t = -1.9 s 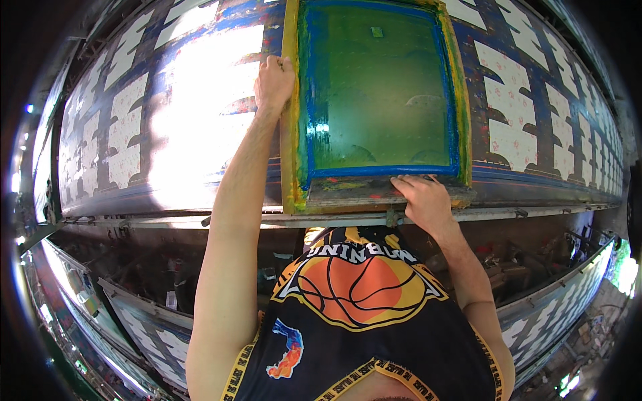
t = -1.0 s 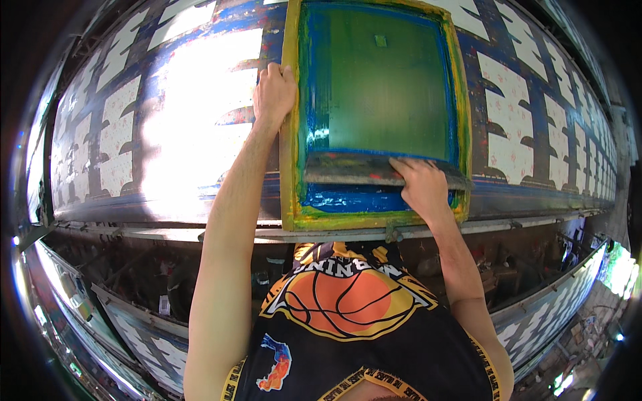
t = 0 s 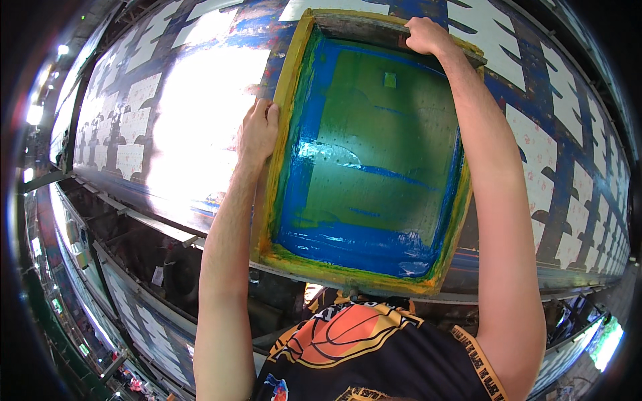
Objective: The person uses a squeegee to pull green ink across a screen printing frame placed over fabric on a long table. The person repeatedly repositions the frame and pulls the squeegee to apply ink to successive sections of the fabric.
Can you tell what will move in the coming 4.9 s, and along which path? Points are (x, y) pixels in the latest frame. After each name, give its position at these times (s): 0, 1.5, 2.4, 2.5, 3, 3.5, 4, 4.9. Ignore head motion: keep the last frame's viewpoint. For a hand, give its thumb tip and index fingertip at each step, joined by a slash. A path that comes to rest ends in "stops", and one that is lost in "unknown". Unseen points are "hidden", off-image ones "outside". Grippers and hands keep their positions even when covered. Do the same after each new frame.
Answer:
yellow screen printing frame with green mesh: (373, 150) (375, 156) (358, 180) stops
ink-stained squeegee: (399, 37) (354, 265) stops
left hand: (273, 105)/(270, 106) (285, 97)/(281, 95) (241, 230)/(242, 226) (237, 260)/(237, 257) (242, 371)/(252, 370) (277, 396)/(294, 393) (283, 395)/(301, 392) (275, 398)/(289, 395)
right hand: (412, 40)/(408, 32) (372, 281)/(367, 258) (391, 225)/(387, 219) (379, 233)/(375, 227) (288, 347)/(276, 347) (289, 383)/(281, 385) (288, 380)/(282, 382) (262, 368)/(258, 367)

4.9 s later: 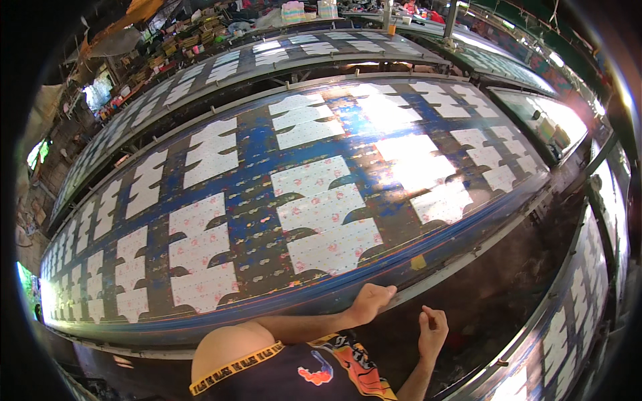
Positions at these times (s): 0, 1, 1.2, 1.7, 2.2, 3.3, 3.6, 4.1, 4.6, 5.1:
left hand: (391, 285)/(375, 301) (355, 275)/(346, 294) (361, 277)/(352, 297) (389, 281)/(376, 298) (379, 279)/(387, 291) outside outside outside outside outside
right hand: (421, 314)/(424, 308) (396, 336)/(401, 325) (397, 336)/(400, 322) (407, 350)/(410, 342) (409, 350)/(414, 340) outside outside outside outside outside

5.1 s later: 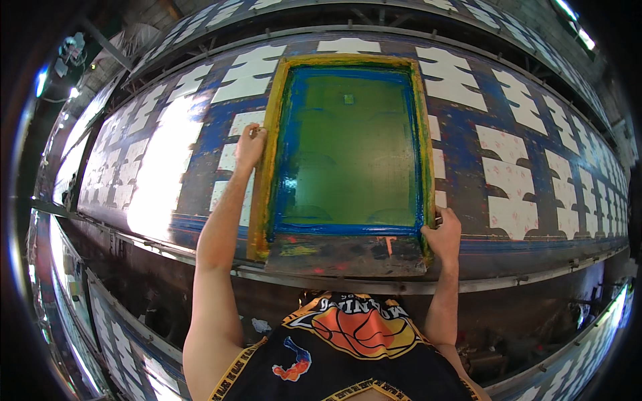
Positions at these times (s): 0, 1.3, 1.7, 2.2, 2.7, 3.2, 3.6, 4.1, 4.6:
yellow screen printing frame with green mesh: (347, 158) (390, 180) (391, 183) (391, 182) (390, 180) stops
ink-stained squeegee: (346, 256) (395, 270) (397, 255) (401, 256) (401, 252) (403, 168) (396, 107) (393, 96) (402, 190)
left hand: (263, 130)/(256, 124) (319, 149)/(313, 146) (321, 144)/(316, 140) (322, 144)/(317, 141) (322, 145)/(318, 142) (321, 147)/(317, 145) (317, 150)/(313, 148) (317, 151)/(312, 150) (321, 147)/(315, 146)
right hand: (424, 227)/(433, 210) (408, 288)/(402, 270) (414, 264)/(400, 251) (421, 263)/(406, 250) (415, 258)/(403, 243) (409, 172)/(399, 162) (401, 111)/(396, 106) (401, 98)/(396, 94) (417, 192)/(404, 185)

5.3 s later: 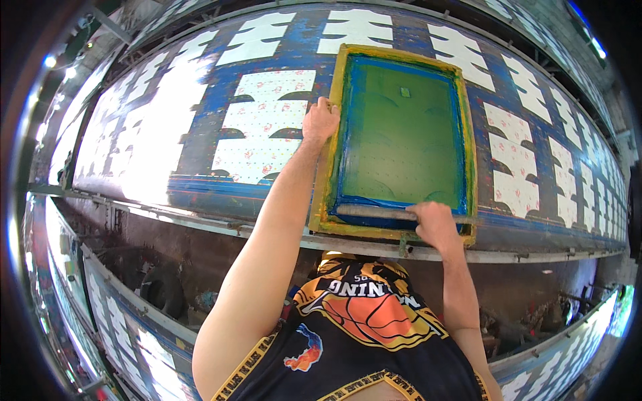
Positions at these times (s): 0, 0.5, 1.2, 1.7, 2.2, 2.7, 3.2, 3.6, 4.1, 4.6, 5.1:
yellow screen printing frame with green mesh: (399, 142) (399, 143) (404, 144) (411, 141) (487, 154) (517, 169) (494, 169) (501, 170) (508, 174) (507, 174) (503, 167)
ink-stained squeegee: (406, 215) (397, 229) (397, 235) (397, 235) (397, 235) (397, 235) (397, 235) (499, 239) (514, 240) (513, 221) (499, 125)
left hand: (335, 107)/(326, 103) (329, 106)/(319, 105) (325, 107)/(317, 105) (321, 105)/(315, 105) (410, 105)/(398, 101) (460, 129)/(449, 122) (458, 129)/(445, 122) (463, 132)/(452, 125) (469, 132)/(459, 127) (469, 133)/(461, 128) (465, 134)/(457, 132)
right hand: (424, 222)/(410, 209) (443, 230)/(441, 212) (463, 213)/(469, 198) (473, 210)/(476, 199) (529, 212)/(530, 202) (543, 225)/(545, 213) (537, 235)/(539, 219) (527, 251)/(519, 237) (533, 243)/(528, 229) (527, 226)/(522, 212) (513, 132)/(508, 127)

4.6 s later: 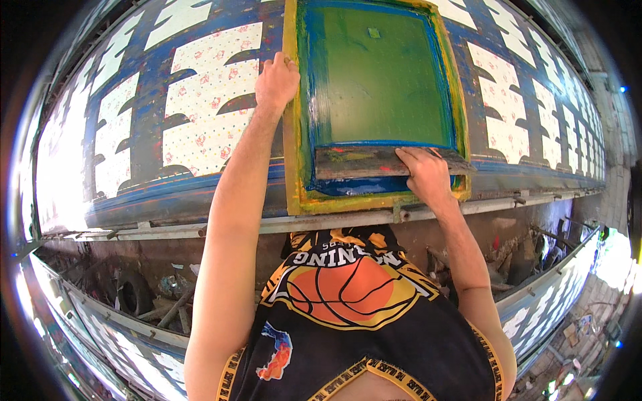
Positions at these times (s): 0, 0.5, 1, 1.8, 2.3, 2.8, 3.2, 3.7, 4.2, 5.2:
yellow screen printing frame with green mesh: (375, 97) (370, 89) (370, 90) (369, 90) (373, 94) (377, 97) (374, 96) (391, 98) (384, 95) (501, 114)
ink-stained squeegee: (393, 162) (374, 36) (372, 40) (369, 12) (388, 111) (394, 167) (384, 192) (507, 191) stops
left hand: (290, 62)/(284, 60) (284, 66)/(276, 66) (283, 68)/(274, 68) (283, 68)/(274, 67) (286, 62)/(276, 62) (292, 62)/(278, 57) (284, 61)/(272, 58) (272, 65)/(262, 64) (271, 66)/(263, 66) (435, 64)/(420, 57)
right hand: (415, 168)/(400, 149) (388, 39)/(381, 35) (385, 39)/(381, 35) (380, 15)/(379, 11) (412, 116)/(403, 110) (417, 177)/(404, 163) (412, 202)/(398, 184) (467, 178)/(466, 176) (454, 167)/(459, 154) (532, 169)/(534, 156)

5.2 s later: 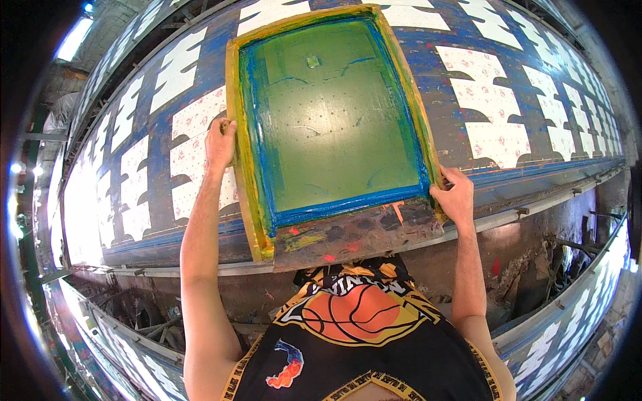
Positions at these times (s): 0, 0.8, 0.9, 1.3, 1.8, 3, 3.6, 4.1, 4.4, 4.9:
yellow screen printing frame with green mesh: (333, 130) (358, 131) (352, 129) (356, 130) (355, 132) (347, 127) (344, 132) (347, 130) (350, 129) (358, 130)
ink-stained squeegee: (359, 236) (359, 236) (359, 236) (380, 222) (378, 222) (348, 69) (330, 36) (354, 109) (379, 201) (378, 216)
left hand: (232, 122)/(225, 120) (258, 118)/(250, 117) (258, 118)/(250, 116) (263, 116)/(254, 114) (267, 117)/(256, 117) (265, 120)/(259, 120) (261, 123)/(255, 122) (262, 119)/(255, 117) (264, 117)/(259, 114) (263, 115)/(258, 112)
right hand: (433, 186)/(436, 164) (444, 189)/(450, 170) (425, 214)/(426, 191) (400, 230)/(382, 216) (404, 224)/(384, 207) (357, 70)/(347, 66) (341, 35)/(338, 32) (364, 107)/(361, 105) (398, 200)/(381, 191) (395, 221)/(381, 208)

